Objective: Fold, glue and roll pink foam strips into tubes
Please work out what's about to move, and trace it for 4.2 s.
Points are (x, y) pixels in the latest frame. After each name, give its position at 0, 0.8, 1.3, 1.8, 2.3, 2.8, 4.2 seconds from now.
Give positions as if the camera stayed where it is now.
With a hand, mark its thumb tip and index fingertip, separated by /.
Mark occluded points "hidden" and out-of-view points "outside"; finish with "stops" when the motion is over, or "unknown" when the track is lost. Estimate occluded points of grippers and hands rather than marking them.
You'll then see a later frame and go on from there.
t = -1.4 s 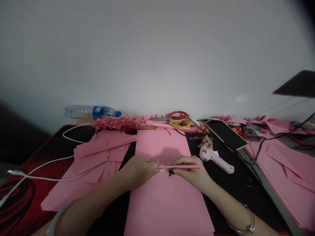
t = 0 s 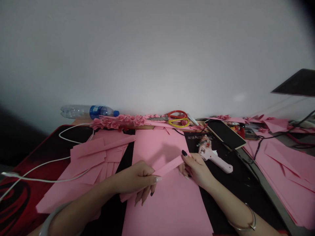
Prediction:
folded pink foam strip: (157, 174) (164, 165) (168, 157) (169, 150) (172, 138) (166, 148) (155, 144)
left hand: (162, 180)/(150, 194) (159, 174)/(150, 190) (154, 166)/(148, 178) (150, 156)/(151, 165) (137, 138)/(135, 150) (146, 155)/(148, 152) (137, 150)/(141, 145)
right hand: (181, 153)/(183, 174) (194, 141)/(200, 157) (199, 139)/(204, 153) (202, 136)/(205, 150) (208, 134)/(206, 147) (199, 140)/(196, 152) (191, 143)/(186, 146)

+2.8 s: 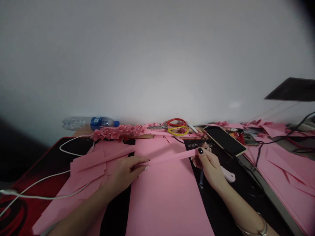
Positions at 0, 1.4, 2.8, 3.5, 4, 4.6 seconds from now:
folded pink foam strip: (166, 158) (155, 154) (112, 149) (114, 150) (108, 155) (108, 155)
left hand: (146, 166)/(148, 162) (138, 161)/(141, 156) (114, 146)/(118, 142) (122, 148)/(127, 142) (150, 187)/(160, 165) unknown
right hand: (198, 149)/(196, 162) (191, 152)/(186, 155) (195, 151)/(190, 150) (229, 172)/(215, 157) (203, 167)/(196, 153) (192, 162)/(187, 154)

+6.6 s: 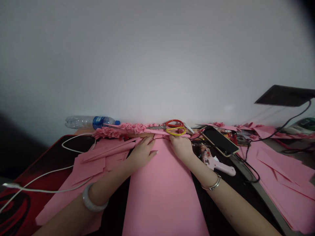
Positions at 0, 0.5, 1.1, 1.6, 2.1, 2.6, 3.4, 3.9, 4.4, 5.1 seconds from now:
small pink foam scraps: (165, 137) (168, 132) (197, 124) (195, 127) stops
left hand: (156, 150)/(156, 141) (156, 151)/(157, 141) (156, 151)/(157, 142) (156, 151)/(158, 142) (158, 157)/(156, 142) (155, 150)/(155, 139) (157, 157)/(156, 144) (143, 146)/(143, 133) (137, 145)/(138, 133) (136, 140)/(135, 132)
right hand: (172, 140)/(172, 140) (179, 135)/(175, 135) (204, 125)/(204, 124) (171, 145)/(166, 137) (159, 162)/(153, 145) (165, 152)/(164, 134) (179, 146)/(174, 136) (184, 148)/(181, 140) (184, 151)/(183, 142) (183, 151)/(182, 143)

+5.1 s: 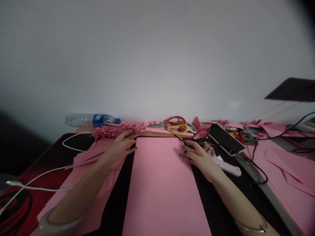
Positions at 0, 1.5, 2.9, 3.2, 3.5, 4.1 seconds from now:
large pink foam sheet: (163, 187) (164, 186) (162, 194) stops
left hand: (135, 140)/(134, 130) (143, 144)/(142, 141) (148, 156)/(156, 150) (149, 157)/(159, 151) (148, 158)/(160, 149) (147, 162)/(159, 151)
right hand: (184, 151)/(184, 141) (184, 149)/(187, 135) (174, 156)/(167, 147) (174, 157)/(165, 148) (174, 156)/(165, 147) (170, 160)/(165, 149)

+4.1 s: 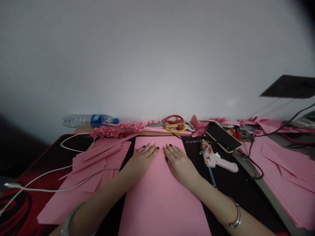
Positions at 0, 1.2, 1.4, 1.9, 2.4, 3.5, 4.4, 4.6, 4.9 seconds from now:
left hand: (146, 161)/(158, 150) (146, 161)/(157, 152) (146, 160)/(157, 152) (145, 161)/(157, 152) (145, 162)/(157, 153) (148, 161)/(157, 150) (146, 161)/(152, 151) (155, 162)/(161, 152) (148, 162)/(153, 150)
right hand: (169, 158)/(163, 148) (167, 159)/(163, 149) (167, 159)/(163, 149) (168, 159)/(162, 149) (168, 160)/(163, 149) (164, 163)/(166, 148) (167, 161)/(169, 148) (160, 163)/(160, 149) (164, 165)/(167, 149)

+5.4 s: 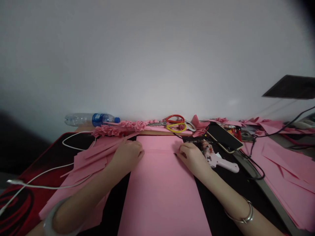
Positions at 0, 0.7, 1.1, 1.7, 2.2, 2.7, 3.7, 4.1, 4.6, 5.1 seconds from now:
left hand: (142, 149)/(141, 156) (146, 148)/(148, 152) (147, 148)/(151, 151) (141, 156)/(154, 150) (154, 166)/(156, 151) (161, 170)/(162, 152) (156, 166)/(159, 149) (142, 165)/(144, 151) (140, 148)/(138, 153) (138, 147)/(140, 150)
right hand: (180, 152)/(180, 157) (183, 150)/(180, 153) (173, 149)/(168, 145) (175, 156)/(165, 148) (166, 166)/(163, 149) (164, 166)/(161, 150) (161, 165)/(158, 149) (177, 165)/(177, 150) (182, 151)/(181, 153) (182, 151)/(181, 152)

